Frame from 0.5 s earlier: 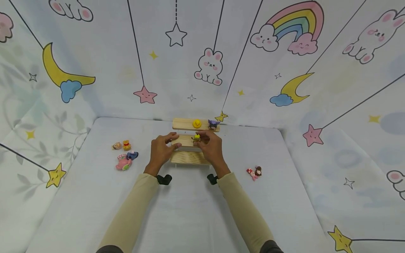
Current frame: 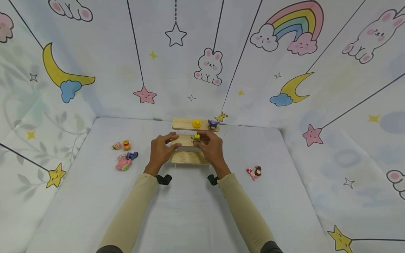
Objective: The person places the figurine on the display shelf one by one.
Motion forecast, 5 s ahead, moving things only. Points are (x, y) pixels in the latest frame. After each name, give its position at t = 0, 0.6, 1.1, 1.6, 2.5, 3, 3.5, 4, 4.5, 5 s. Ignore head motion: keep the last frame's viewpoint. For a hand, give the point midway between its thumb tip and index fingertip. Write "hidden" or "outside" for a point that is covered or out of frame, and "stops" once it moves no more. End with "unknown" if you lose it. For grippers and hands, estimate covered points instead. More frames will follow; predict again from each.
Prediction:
right hand: (196, 138) (204, 140) (215, 141) (225, 142) (246, 151) (258, 156) (267, 162) (262, 166) (257, 165) (256, 167)

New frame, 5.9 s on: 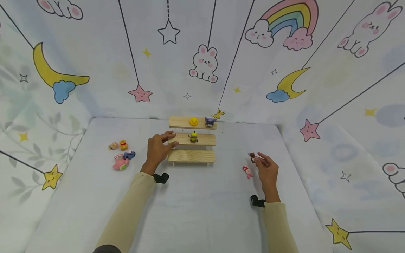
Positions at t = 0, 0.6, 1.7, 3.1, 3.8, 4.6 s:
dark brown figurine: (252, 157) (247, 155) (232, 147) (210, 136) stops
right hand: (258, 156) (253, 153) (235, 147) (211, 135) (211, 135) (220, 138)

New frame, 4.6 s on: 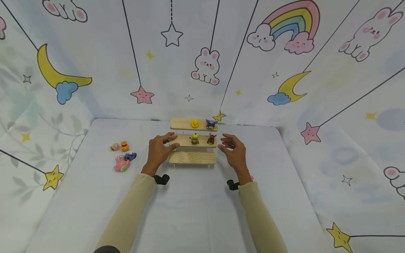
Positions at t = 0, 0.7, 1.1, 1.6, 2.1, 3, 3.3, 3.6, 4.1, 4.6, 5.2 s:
pink and red figurine: (252, 177) (252, 177) (252, 177) (252, 177) (247, 172) (246, 169) (245, 168) (245, 168) (242, 167) (239, 165) (238, 166)
right hand: (222, 140) (244, 151) (254, 158) (251, 167) (249, 172) (252, 167) (252, 164) (255, 164) (246, 162) (242, 163) (239, 164)

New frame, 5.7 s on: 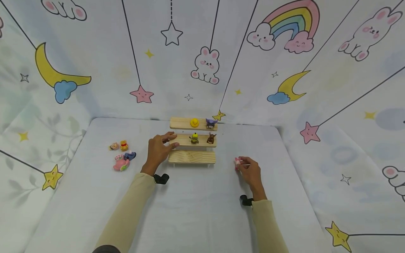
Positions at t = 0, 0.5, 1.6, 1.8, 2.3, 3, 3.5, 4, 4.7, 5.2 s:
pink and red figurine: (238, 162) (234, 160) (215, 155) (213, 155) stops
left hand: (178, 139) (178, 139) (178, 139) (178, 139) (178, 139) (178, 139) (178, 139) (178, 139) (164, 138) (153, 140)
right hand: (240, 162) (235, 159) (216, 154) (214, 155) (211, 155) (214, 155) (219, 144) (215, 142) stops

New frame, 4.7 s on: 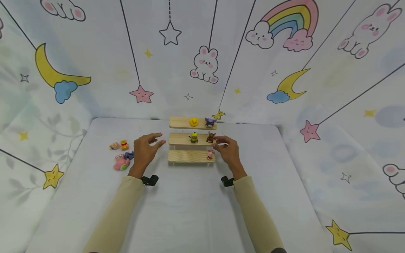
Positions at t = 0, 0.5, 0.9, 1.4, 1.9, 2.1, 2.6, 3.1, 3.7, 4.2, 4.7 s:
small beige figurine: (115, 145) (115, 145) (115, 145) (115, 145) (115, 145) (115, 145) (115, 145) (115, 147) (114, 147) (120, 139) (137, 133)
left hand: (164, 138) (153, 139) (141, 140) (127, 140) (117, 140) (115, 140) (116, 143) (115, 146) (115, 146) (120, 138) (139, 131)

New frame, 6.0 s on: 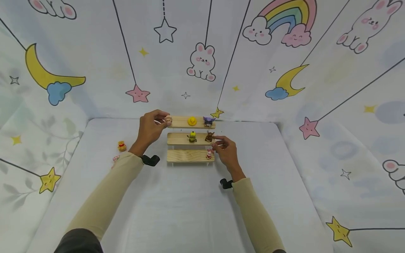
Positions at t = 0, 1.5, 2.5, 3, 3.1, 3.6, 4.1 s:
left hand: (171, 118) (178, 118) (154, 125) (133, 129) (130, 130) (120, 137) (123, 143)

